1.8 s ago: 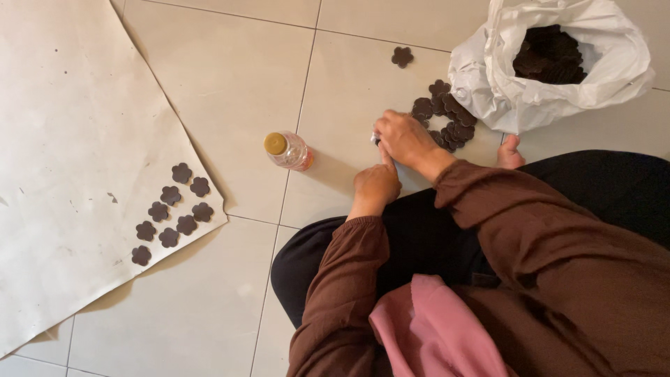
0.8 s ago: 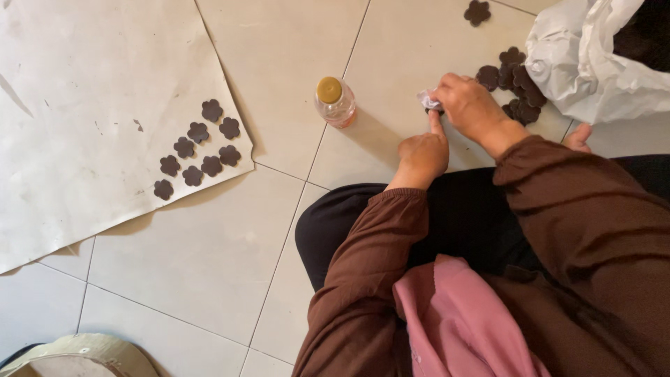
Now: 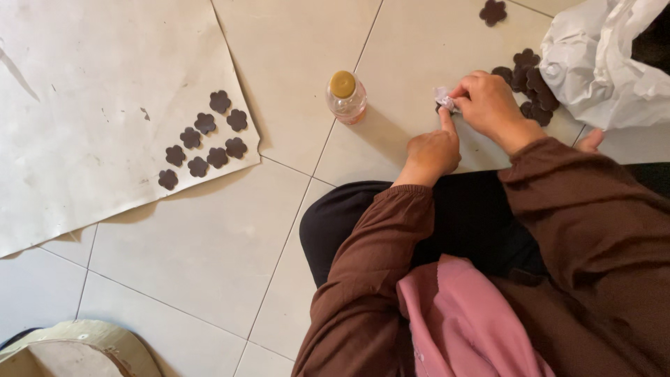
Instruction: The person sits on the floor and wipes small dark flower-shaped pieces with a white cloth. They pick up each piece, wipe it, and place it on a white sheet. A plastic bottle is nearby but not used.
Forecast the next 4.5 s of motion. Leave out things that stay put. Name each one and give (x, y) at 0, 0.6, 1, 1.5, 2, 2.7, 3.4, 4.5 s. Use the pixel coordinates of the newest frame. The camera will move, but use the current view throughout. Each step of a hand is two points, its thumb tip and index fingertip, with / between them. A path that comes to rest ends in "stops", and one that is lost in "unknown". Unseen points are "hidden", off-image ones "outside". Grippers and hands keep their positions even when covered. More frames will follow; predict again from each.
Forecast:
small white cloth: (444, 98) (448, 84) (457, 109) (448, 112) (439, 115) (436, 111) (435, 114) (451, 106)
left hand: (452, 153)/(438, 108) (447, 122)/(437, 111) (433, 103)/(440, 91) (431, 108)/(430, 103) (427, 108)/(427, 106) (427, 108)/(425, 106) (426, 108)/(425, 107) (430, 107)/(431, 106)
right hand: (453, 98)/(455, 95) (458, 80)/(461, 79) (470, 100)/(463, 102) (446, 114)/(437, 106) (446, 113)/(443, 111) (437, 113)/(444, 113) (436, 118)/(442, 116) (457, 104)/(460, 102)

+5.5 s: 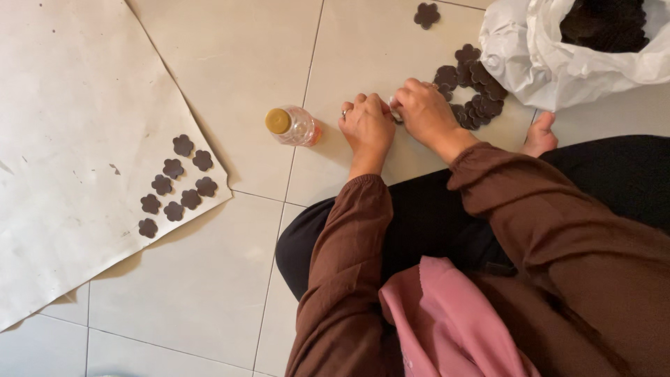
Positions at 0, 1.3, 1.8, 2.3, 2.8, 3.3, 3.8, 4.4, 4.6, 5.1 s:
small white cloth: (395, 108) (397, 111) (400, 114) (405, 107) (391, 107) (414, 89) (405, 88) (422, 84) (404, 115) (412, 96)
right hand: (397, 109)/(396, 107) (401, 107)/(402, 105) (403, 112)/(403, 108) (408, 95)/(409, 98) (400, 104)/(399, 104) (412, 79)/(413, 75) (398, 75)/(400, 70) (424, 77)/(426, 70) (406, 103)/(408, 98) (408, 84)/(411, 80)

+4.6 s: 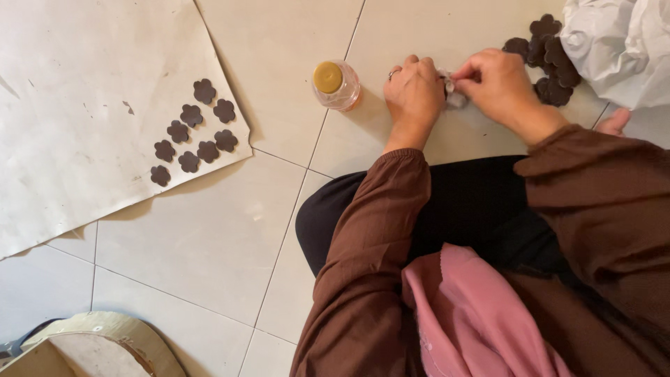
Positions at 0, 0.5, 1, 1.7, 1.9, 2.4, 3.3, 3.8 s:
small white cloth: (451, 91) (465, 69) (468, 65) (445, 80) (476, 66) (452, 90) (441, 88) (481, 81)
dark flower-shaped piece: (446, 88) (445, 87) (447, 86) (438, 78) (439, 81) (438, 82) (434, 80) (432, 76)
left hand: (440, 79)/(432, 77) (441, 83)/(429, 77) (443, 76)/(430, 73) (431, 70)/(417, 74) (432, 72)/(418, 75) (432, 72)/(415, 75) (433, 73)/(414, 75) (427, 59)/(413, 67)
right hand: (456, 77)/(460, 71) (464, 55)/(469, 51) (468, 47)/(476, 51) (456, 67)/(460, 70) (475, 52)/(480, 51) (464, 77)/(467, 77) (446, 86)/(450, 83) (481, 64)/(489, 59)

